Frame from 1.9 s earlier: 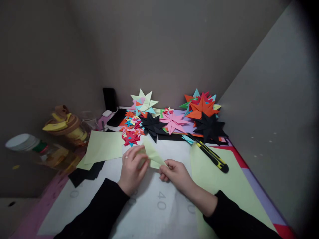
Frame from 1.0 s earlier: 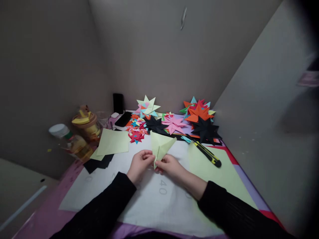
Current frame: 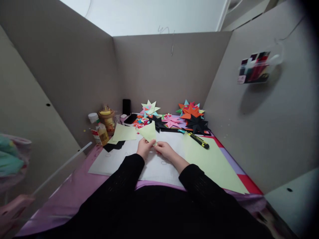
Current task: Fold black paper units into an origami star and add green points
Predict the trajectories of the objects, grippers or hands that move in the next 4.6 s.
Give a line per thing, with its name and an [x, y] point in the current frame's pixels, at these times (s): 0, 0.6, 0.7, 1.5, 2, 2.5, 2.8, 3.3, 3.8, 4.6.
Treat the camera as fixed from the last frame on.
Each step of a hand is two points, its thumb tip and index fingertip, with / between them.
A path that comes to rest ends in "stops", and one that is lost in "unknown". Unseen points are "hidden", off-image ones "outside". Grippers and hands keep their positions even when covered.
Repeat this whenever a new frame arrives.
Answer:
folded light green paper: [149, 131] [141, 130] [146, 131] [150, 134] [153, 132] [153, 131] [160, 131] [163, 134] [162, 130] [162, 130]
left hand: [156, 140]/[153, 140] [150, 136]/[149, 136] [153, 138]/[151, 137] [158, 143]/[156, 141] [158, 142]/[156, 141] [155, 139]/[153, 138] [151, 135]/[155, 134] [158, 142]/[156, 143] stops
right hand: [154, 148]/[157, 150] [156, 144]/[158, 147] [157, 141]/[158, 143] [156, 144]/[156, 142] [157, 141]/[158, 140] [157, 142]/[158, 139] [157, 142]/[159, 141] [156, 143]/[158, 142] [157, 143]/[158, 142] [157, 141]/[159, 142]

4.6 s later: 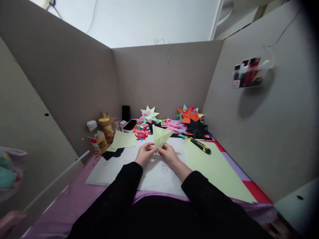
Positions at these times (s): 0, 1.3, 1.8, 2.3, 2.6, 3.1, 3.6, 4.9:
folded light green paper: [161, 136] [154, 141] [157, 137] [149, 134] [159, 136] [162, 138] [157, 136] [168, 138]
left hand: [158, 148]/[155, 145] [146, 138]/[145, 139] [160, 149]/[154, 143] [154, 146]/[149, 143] [160, 149]/[157, 150] [160, 152]/[158, 154] [159, 150]/[156, 153] [161, 151]/[160, 153]
right hand: [157, 147]/[159, 149] [154, 158]/[154, 159] [155, 156]/[155, 156] [155, 150]/[156, 152] [158, 145]/[161, 150] [163, 141]/[166, 146] [162, 142]/[163, 141] [168, 137]/[170, 136]

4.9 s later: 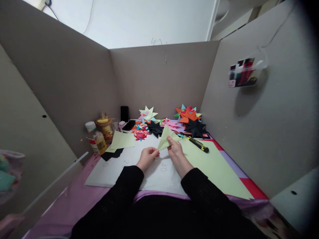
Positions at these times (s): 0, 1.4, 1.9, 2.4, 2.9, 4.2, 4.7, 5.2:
folded light green paper: [166, 137] [156, 134] [157, 136] [164, 133] [151, 145] [155, 150] [159, 143] [157, 140]
left hand: [160, 151]/[159, 153] [158, 148]/[158, 151] [158, 150]/[156, 155] [160, 152]/[158, 156] [153, 146]/[150, 142] [153, 150]/[151, 141] [151, 148]/[152, 144] [151, 149]/[150, 147]
right hand: [167, 137]/[169, 136] [156, 144]/[159, 148] [179, 130]/[178, 133] [161, 141]/[162, 143] [156, 150]/[159, 150] [158, 150]/[156, 149] [162, 145]/[160, 143] [161, 145]/[161, 144]

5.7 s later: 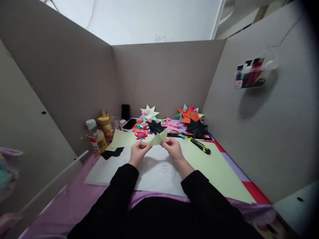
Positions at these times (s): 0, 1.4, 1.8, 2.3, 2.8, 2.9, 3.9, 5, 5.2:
folded light green paper: [158, 139] [152, 149] [140, 141] [151, 144] [157, 141] [158, 141] [156, 138] [156, 147] [157, 150]
left hand: [152, 146]/[145, 149] [153, 144]/[150, 142] [141, 139]/[138, 138] [146, 140]/[144, 143] [149, 145]/[149, 139] [150, 145]/[150, 140] [149, 143]/[147, 143] [147, 142]/[146, 138] [147, 144]/[146, 139]
right hand: [161, 143]/[164, 144] [155, 148]/[158, 144] [156, 149]/[158, 144] [157, 152]/[152, 140] [161, 144]/[159, 143] [160, 144]/[160, 143] [163, 143]/[166, 141] [162, 144]/[162, 143] [159, 146]/[159, 145]

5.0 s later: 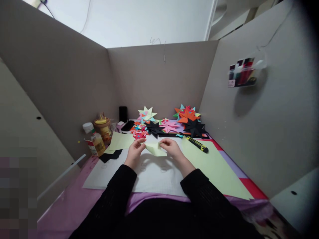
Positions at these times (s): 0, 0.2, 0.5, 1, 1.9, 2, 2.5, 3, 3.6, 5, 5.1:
folded light green paper: [155, 149] [155, 151] [155, 149] [155, 152] [153, 153] [152, 153] [152, 152] [154, 153] [152, 156] [157, 156] [157, 156]
left hand: [145, 144]/[145, 140] [146, 145]/[145, 140] [144, 145]/[143, 139] [146, 147]/[145, 140] [148, 148]/[147, 142] [147, 147]/[147, 141] [146, 147]/[146, 140] [148, 150]/[150, 143] [147, 153]/[155, 151] [156, 152]/[157, 153] [156, 152]/[156, 153]
right hand: [160, 145]/[160, 144] [158, 147]/[158, 146] [159, 146]/[158, 141] [159, 147]/[159, 142] [156, 148]/[156, 148] [156, 149]/[155, 148] [156, 151]/[153, 146] [157, 149]/[153, 148] [156, 153]/[155, 152] [158, 150]/[157, 152] [158, 150]/[156, 152]

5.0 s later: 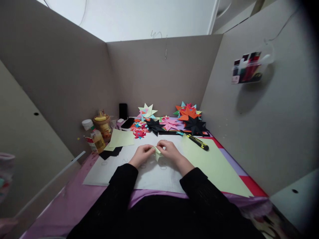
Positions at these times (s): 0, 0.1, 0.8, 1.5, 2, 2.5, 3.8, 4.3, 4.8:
folded light green paper: [158, 153] [157, 153] [154, 144] [153, 146] [155, 149] [153, 149] [152, 147] [152, 151] [151, 163]
left hand: [156, 149]/[157, 150] [156, 149]/[157, 150] [155, 148]/[154, 138] [154, 148]/[155, 142] [154, 148]/[157, 145] [153, 146]/[152, 144] [147, 140]/[148, 137] [142, 138]/[151, 140] [155, 147]/[160, 154]
right hand: [158, 147]/[157, 149] [158, 147]/[156, 150] [156, 145]/[155, 141] [154, 146]/[154, 149] [156, 146]/[156, 147] [156, 144]/[157, 142] [162, 144]/[158, 140] [161, 143]/[159, 141] [156, 146]/[156, 142]

